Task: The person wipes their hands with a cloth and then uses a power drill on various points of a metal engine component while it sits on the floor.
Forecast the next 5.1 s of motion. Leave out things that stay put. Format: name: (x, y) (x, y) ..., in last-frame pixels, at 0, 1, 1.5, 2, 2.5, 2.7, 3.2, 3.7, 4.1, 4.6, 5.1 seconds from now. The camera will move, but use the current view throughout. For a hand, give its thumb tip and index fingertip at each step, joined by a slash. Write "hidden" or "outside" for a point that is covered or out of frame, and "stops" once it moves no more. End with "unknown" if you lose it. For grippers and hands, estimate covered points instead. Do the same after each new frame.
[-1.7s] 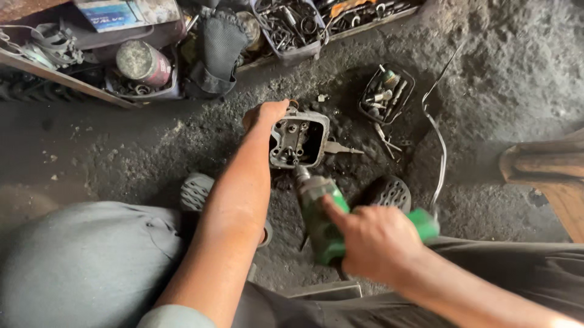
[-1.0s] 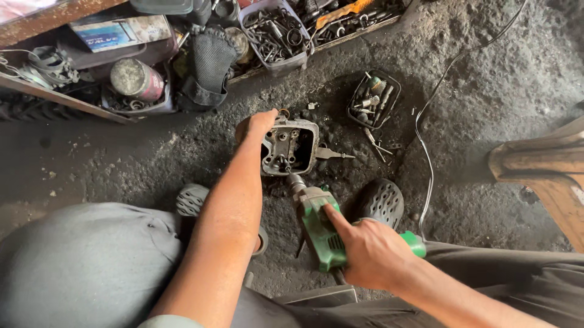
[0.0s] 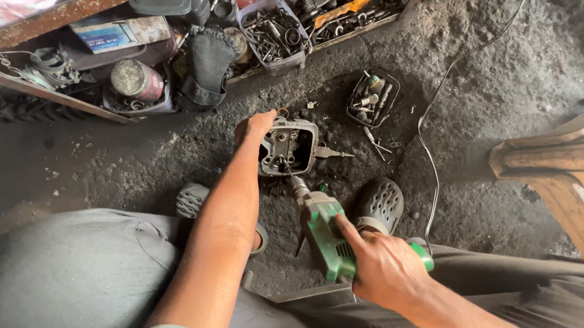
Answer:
green power drill: (330, 235) (321, 216) (324, 220) (327, 223) (329, 228) (328, 220) (331, 219) (323, 221) (326, 236) (367, 275) (358, 271)
metal engine cylinder head: (287, 148) (286, 146) (286, 146) (287, 150) (288, 144) (288, 144) (287, 143) (288, 148) (288, 155) (284, 173) (274, 155)
twist drill bit: (288, 170) (283, 164) (284, 164) (289, 171) (291, 167) (289, 165) (288, 164) (286, 166) (290, 180) (351, 217) (340, 209)
left hand: (274, 111)/(267, 119) (271, 112)/(266, 121) (269, 113)/(263, 122) (268, 115)/(263, 123) (268, 110)/(263, 121) (267, 110)/(262, 119) (268, 105)/(264, 116) (273, 113)/(266, 124) (274, 119)/(264, 129) (276, 138)/(264, 147) (287, 171)/(267, 175)
right hand: (367, 282)/(343, 209) (356, 255)/(340, 192) (356, 258)/(338, 193) (357, 263)/(343, 192) (369, 270)/(349, 204) (366, 261)/(348, 195) (364, 264)/(351, 197) (359, 255)/(338, 193) (357, 255)/(319, 218) (399, 305)/(369, 250) (391, 300)/(357, 244)

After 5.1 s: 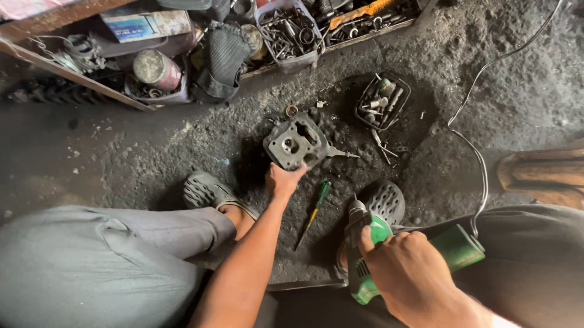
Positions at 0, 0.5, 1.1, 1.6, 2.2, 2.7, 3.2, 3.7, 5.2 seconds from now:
green power drill: (367, 252) (359, 248) (346, 204) (335, 198) (332, 197) (329, 195) (327, 194) (326, 195) (331, 180)
twist drill bit: (355, 196) hidden hidden hidden hidden hidden hidden hidden (265, 104)
left hand: (305, 163)/(285, 164) (353, 198)/(349, 210) (325, 156)/(324, 162) (323, 155)/(326, 163) (323, 158)/(324, 162) (323, 159)/(323, 156) (320, 157)/(321, 158) (320, 158)/(321, 161) (298, 117)/(295, 122)
right hand: (395, 281)/(368, 229) (387, 276)/(356, 225) (375, 230)/(341, 190) (363, 224)/(334, 173) (355, 217)/(331, 175) (353, 220)/(330, 176) (352, 218)/(329, 173) (349, 216)/(327, 175) (368, 203)/(341, 170)

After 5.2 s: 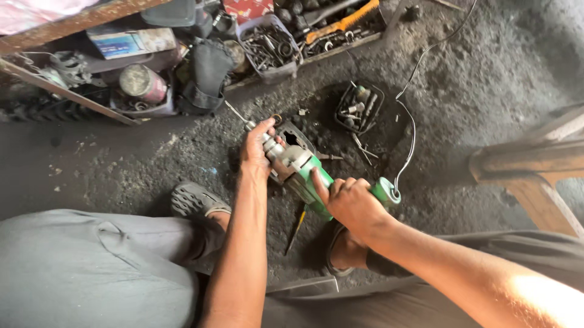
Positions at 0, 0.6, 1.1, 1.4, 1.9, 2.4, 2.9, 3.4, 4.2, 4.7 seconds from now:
green power drill: (308, 180) (304, 187) (333, 205) (355, 229) (375, 238) (354, 230) (346, 238) (347, 234) (343, 234) (346, 230)
twist drill bit: (235, 111) (237, 102) (301, 135) (340, 155) (352, 137) (360, 108) (360, 108) (360, 108) hidden hidden
left hand: (271, 122)/(269, 126) (274, 120)/(273, 122) (300, 137)/(317, 146) (343, 168)/(342, 177) (346, 150)/(343, 152) (340, 112)/(343, 108) (342, 96)/(342, 94) (345, 90)/(347, 86) (346, 110)/(339, 111) (350, 110)/(348, 103)
right hand: (345, 199)/(317, 169) (347, 208)/(325, 166) (368, 236)/(346, 185) (388, 263)/(369, 218) (385, 264)/(384, 230) (364, 255)/(362, 235) (361, 259)/(352, 241) (366, 258)/(353, 238) (363, 256)/(353, 238) (358, 256)/(351, 236)

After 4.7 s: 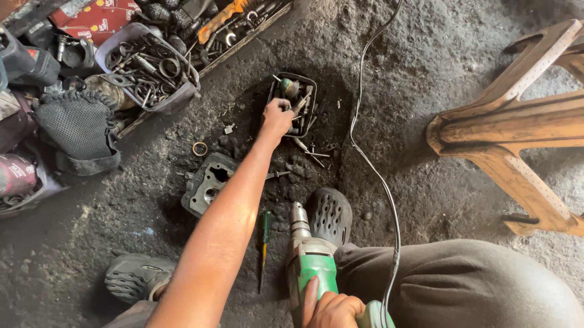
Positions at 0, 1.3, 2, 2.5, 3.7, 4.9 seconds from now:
left hand: (290, 114)/(286, 106) (283, 120)/(277, 97) (268, 90)/(274, 91) (277, 109)/(288, 92) (298, 117)/(288, 107) (297, 135)/(298, 130)
right hand: (333, 307)/(320, 281) (337, 307)/(320, 283) (336, 308)/(319, 283) (346, 301)/(321, 281) (348, 303)/(322, 282) (324, 315)/(320, 282)

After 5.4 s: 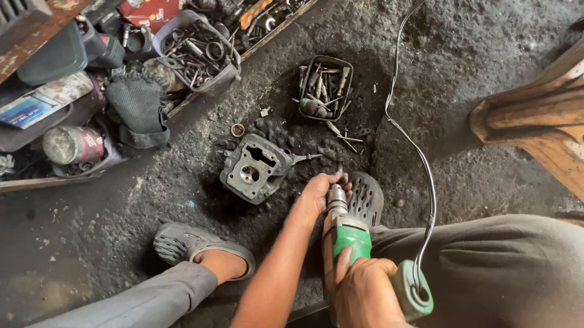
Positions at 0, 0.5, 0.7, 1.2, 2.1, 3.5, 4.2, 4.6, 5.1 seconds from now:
green power drill: (348, 249) (345, 252) (346, 254) (341, 256) (343, 258) (349, 259) (347, 262) (350, 262) (355, 250)
small dark grinding bit: (343, 178) (327, 175) (329, 173) (321, 175) (316, 174) (322, 173) (326, 178) (335, 178) (321, 205)
left hand: (339, 171)/(344, 175) (330, 175)/(335, 176) (332, 177)/(335, 173) (324, 182)/(322, 168) (322, 179)/(318, 164) (325, 175)/(319, 162) (332, 182)/(327, 169) (335, 174)/(336, 177) (353, 188)/(350, 193)
right hand: (349, 289)/(349, 251) (362, 305)/(348, 250) (363, 308)/(344, 250) (380, 312)/(344, 247) (385, 297)/(345, 244) (388, 302)/(349, 249) (388, 298)/(349, 249) (384, 298)/(347, 254) (381, 294)/(348, 254)

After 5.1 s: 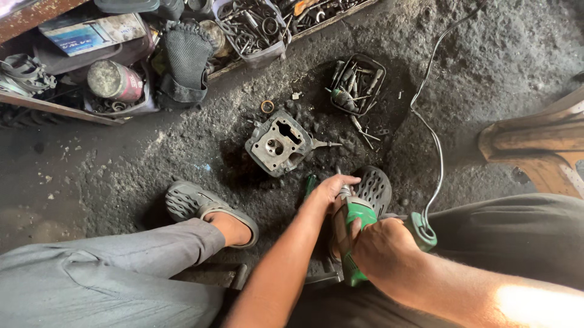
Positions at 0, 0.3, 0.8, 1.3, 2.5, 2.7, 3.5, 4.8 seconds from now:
green power drill: (356, 230) (354, 231) (354, 226) (352, 202) (337, 170) (332, 166) (322, 177) (333, 160)
metal engine cylinder head: (278, 143) (278, 143) (278, 143) (275, 131) (290, 114) stops
small dark grinding bit: (339, 172) (334, 173) (323, 177) hidden (289, 126) stops
left hand: (359, 178)/(355, 184) (356, 182)/(353, 190) (299, 169)/(262, 174) (290, 148)/(259, 147) (270, 85)/(265, 101) stops
right hand: (382, 259)/(356, 221) (374, 261)/(348, 225) (396, 243)/(356, 207) (386, 218)/(352, 174) (347, 207)/(352, 150) (346, 206)/(341, 145) (330, 223)/(321, 155) (374, 178)/(344, 136)

